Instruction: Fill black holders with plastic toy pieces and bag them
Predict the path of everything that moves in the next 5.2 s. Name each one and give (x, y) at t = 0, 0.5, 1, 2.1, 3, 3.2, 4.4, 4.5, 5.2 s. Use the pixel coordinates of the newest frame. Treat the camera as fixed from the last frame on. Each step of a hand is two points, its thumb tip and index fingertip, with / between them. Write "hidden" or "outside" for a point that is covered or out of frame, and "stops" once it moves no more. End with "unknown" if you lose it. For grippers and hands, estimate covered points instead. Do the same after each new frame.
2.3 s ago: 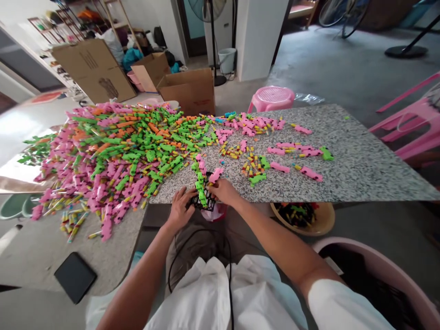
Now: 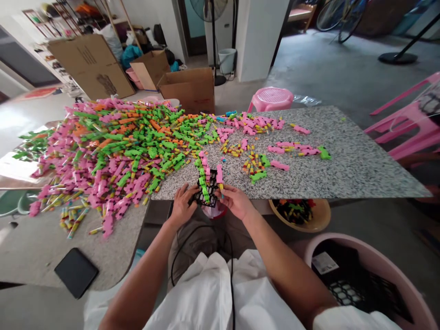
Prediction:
pink toy with yellow stem: (219, 176) (223, 173) (211, 183) (205, 176) stops
pink toy with yellow stem: (279, 165) (279, 165) (279, 165) (284, 161) (251, 162) (250, 170) (236, 200) stops
left hand: (193, 201)/(199, 191) (193, 202)/(199, 191) (193, 202)/(199, 191) (195, 197)/(198, 186) (217, 216)/(222, 208) (227, 199)/(227, 188) (220, 193)/(223, 193) stops
right hand: (221, 190)/(221, 186) (214, 189)/(218, 189) (209, 193)/(210, 193) (284, 166)/(284, 168) (252, 170)/(255, 169) (243, 178)/(248, 184) (236, 207)/(240, 214) stops

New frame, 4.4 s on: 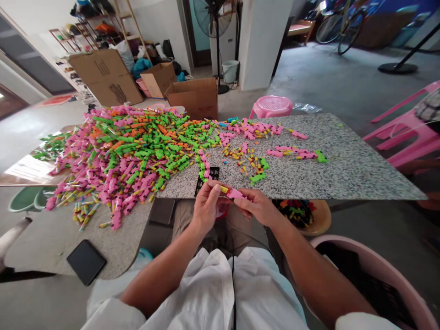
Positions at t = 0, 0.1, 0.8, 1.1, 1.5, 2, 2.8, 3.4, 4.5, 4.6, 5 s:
pink toy with yellow stem: (233, 193) (233, 194) (232, 195) (233, 196) (234, 197) (235, 200) (235, 202) (240, 202) (216, 185) stops
left hand: (219, 186)/(222, 187) (219, 186)/(222, 188) (219, 185)/(222, 189) (220, 188)/(224, 190) (222, 190)/(225, 191) (230, 204)/(223, 189) (230, 209)/(221, 191) (227, 209)/(219, 206) (209, 198)/(209, 193) stops
right hand: (234, 200)/(237, 207) (234, 200)/(237, 207) (234, 199)/(236, 207) (234, 201)/(235, 208) (236, 201)/(237, 207) (236, 204)/(238, 211) (237, 206)/(238, 213) (232, 209)/(226, 206) (213, 193)/(214, 194) stops

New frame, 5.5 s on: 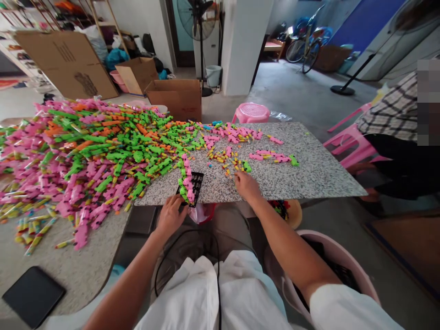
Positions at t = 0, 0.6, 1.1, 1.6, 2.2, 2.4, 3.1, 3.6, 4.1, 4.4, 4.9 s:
black grid holder: (191, 189) (183, 192) (177, 194) (165, 194) (165, 198) (166, 198) (168, 196) (169, 200) stops
green toy with yellow stem: (230, 180) (218, 179) hidden hidden hidden hidden hidden hidden hidden hidden hidden
orange toy with yellow stem: hidden hidden hidden hidden (197, 173) (197, 178) (193, 177) (182, 168) (177, 167) (177, 169) (172, 172)
left hand: (187, 206)/(187, 203) (172, 210)/(173, 209) (174, 219)/(177, 210) (165, 219)/(167, 209) (165, 217)/(166, 213) (163, 218)/(166, 213) (160, 218)/(162, 216) (162, 222)/(164, 218) stops
right hand: (236, 179)/(233, 176) (223, 182)/(223, 178) (191, 156)/(192, 157) (168, 155)/(170, 155) (201, 174)/(201, 167) (205, 170)/(199, 165) (203, 171)/(200, 167) (178, 181)/(178, 184) (175, 177)/(176, 176) (174, 178)/(175, 180) (171, 179)/(174, 177)

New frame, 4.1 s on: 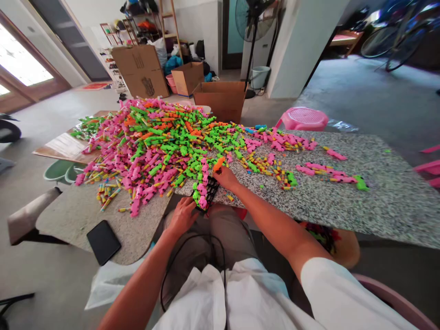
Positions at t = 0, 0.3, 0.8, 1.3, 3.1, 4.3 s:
orange toy with yellow stem: (219, 164) (219, 166) (213, 168) (209, 168) stops
right hand: (214, 173)/(215, 173) (212, 174)/(212, 176) (209, 175)/(212, 173) (208, 178)/(211, 178) (217, 150)/(220, 150) (221, 157)/(222, 155)

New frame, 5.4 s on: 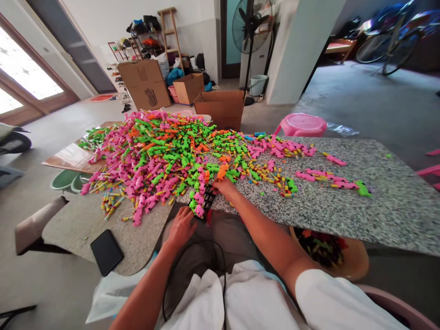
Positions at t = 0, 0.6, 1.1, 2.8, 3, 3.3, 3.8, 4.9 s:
orange toy with yellow stem: hidden hidden hidden (212, 169) (212, 167) (213, 173) (210, 174) (206, 181)

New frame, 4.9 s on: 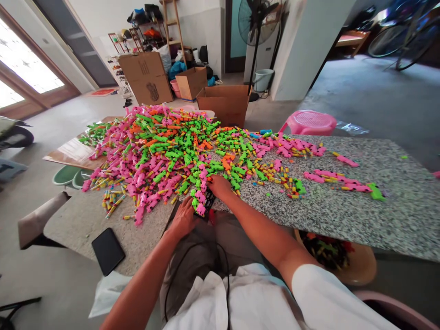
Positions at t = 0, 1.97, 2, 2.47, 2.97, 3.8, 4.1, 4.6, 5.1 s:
orange toy with yellow stem: (209, 180) (301, 174) stops
orange toy with yellow stem: (228, 161) (223, 163) (220, 165) (209, 174) stops
orange toy with yellow stem: hidden hidden hidden hidden hidden (200, 145) (197, 146) (219, 160) (231, 234)
left hand: (196, 219)/(199, 210) (198, 219)/(201, 205) (198, 219)/(201, 205) (199, 219)/(201, 203) (198, 220)/(201, 204) (197, 221)/(202, 202) (198, 220)/(203, 201) (187, 213)/(191, 197) (201, 225)/(207, 214)
right hand: (208, 183)/(210, 182) (216, 176)/(216, 179) (214, 177)/(214, 181) (208, 183)/(210, 183) (220, 165)/(220, 166) unknown

